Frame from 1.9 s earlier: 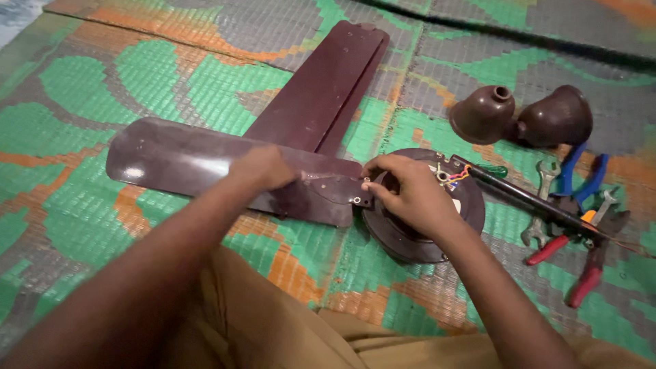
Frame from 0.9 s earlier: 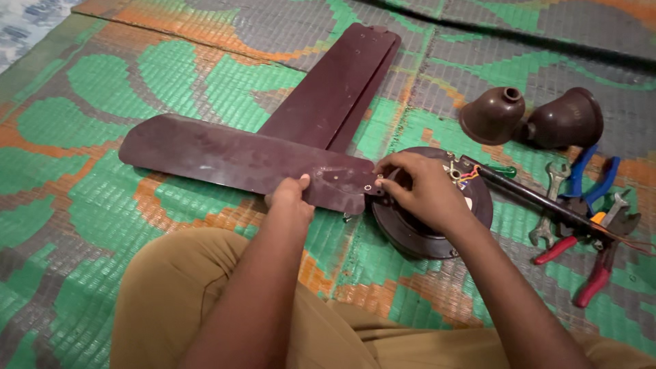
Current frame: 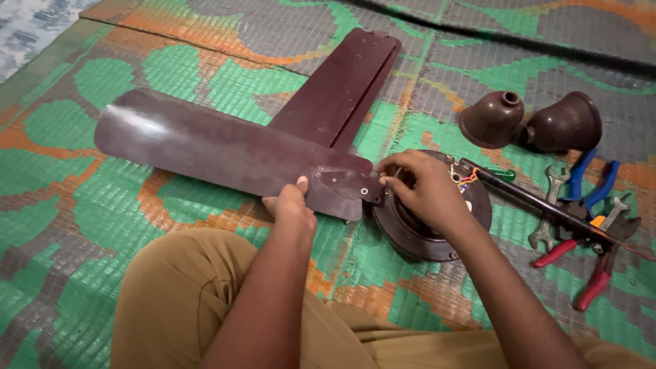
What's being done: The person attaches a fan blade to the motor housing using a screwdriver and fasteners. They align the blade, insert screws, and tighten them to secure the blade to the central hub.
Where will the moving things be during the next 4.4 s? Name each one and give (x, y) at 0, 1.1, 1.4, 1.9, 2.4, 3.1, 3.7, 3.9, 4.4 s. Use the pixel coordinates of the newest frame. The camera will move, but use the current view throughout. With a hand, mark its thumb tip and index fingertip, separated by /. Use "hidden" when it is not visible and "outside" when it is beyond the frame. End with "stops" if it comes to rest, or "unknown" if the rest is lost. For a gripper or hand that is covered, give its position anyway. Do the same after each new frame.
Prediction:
maroon fan blade: (236, 154) (225, 148) (222, 149) (222, 144) stops
small metal screw: (382, 175) (379, 181) (372, 186) hidden hidden hidden hidden hidden (375, 196)
left hand: (304, 184)/(274, 187) (307, 184)/(269, 181) (306, 185)/(269, 181) (305, 182)/(263, 182) (306, 180)/(267, 177) (306, 180)/(267, 179) (305, 179)/(263, 181) (305, 179)/(266, 175) (305, 180)/(267, 172)
right hand: (381, 182)/(382, 169) (380, 189)/(374, 174) (373, 193)/(371, 178) (373, 201)/(368, 189) (382, 202)/(373, 193) (385, 192)/(376, 184) (381, 202)/(370, 195) stops

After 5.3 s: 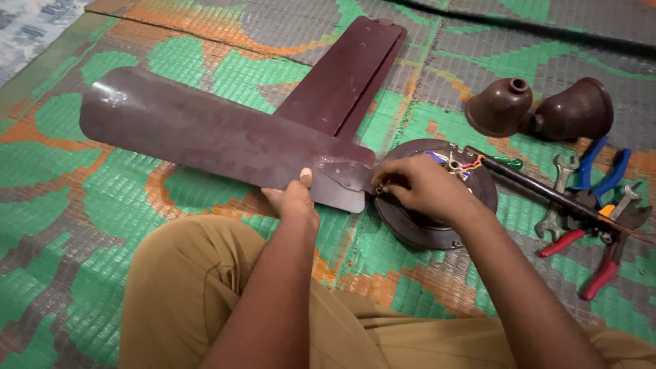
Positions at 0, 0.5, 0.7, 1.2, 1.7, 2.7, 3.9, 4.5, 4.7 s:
left hand: (309, 174)/(272, 171) (311, 175)/(272, 171) (311, 175)/(272, 174) (308, 174)/(270, 174) (309, 174)/(270, 171) (310, 178)/(269, 180) (310, 178)/(268, 186) (309, 175)/(271, 176) (309, 175)/(269, 174)

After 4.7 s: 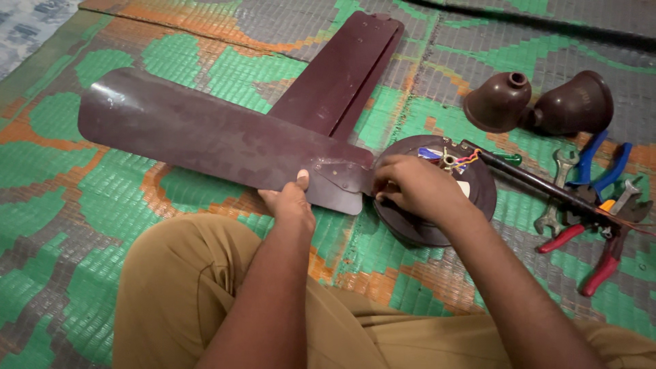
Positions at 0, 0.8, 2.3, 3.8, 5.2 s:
left hand: (307, 175)/(268, 174) (308, 177)/(264, 188) (308, 177)/(268, 178) stops
right hand: (381, 198)/(379, 189) (374, 180)/(376, 175) (383, 197)/(379, 190) (375, 196)/(383, 191) (375, 191)/(380, 188)

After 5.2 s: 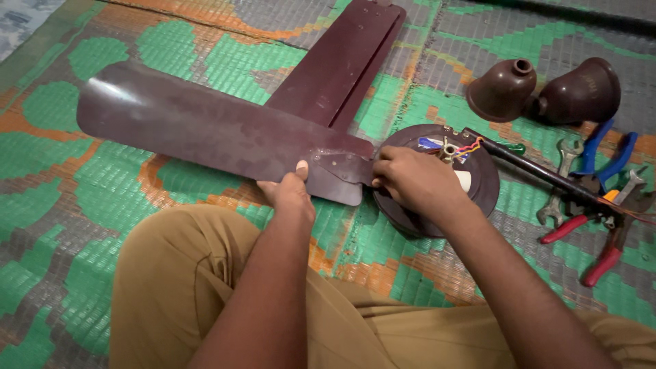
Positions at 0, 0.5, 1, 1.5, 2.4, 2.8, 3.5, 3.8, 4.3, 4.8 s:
maroon fan blade: (226, 133) (230, 138) (230, 135) (235, 140) (242, 144) (248, 150) (244, 144) stops
right hand: (375, 182)/(379, 179) (374, 179)/(377, 174) (374, 186)/(378, 180) (385, 190)/(377, 181) (372, 187)/(381, 179) (377, 177)/(378, 170) (379, 182)/(375, 171) (373, 185)/(378, 174) stops

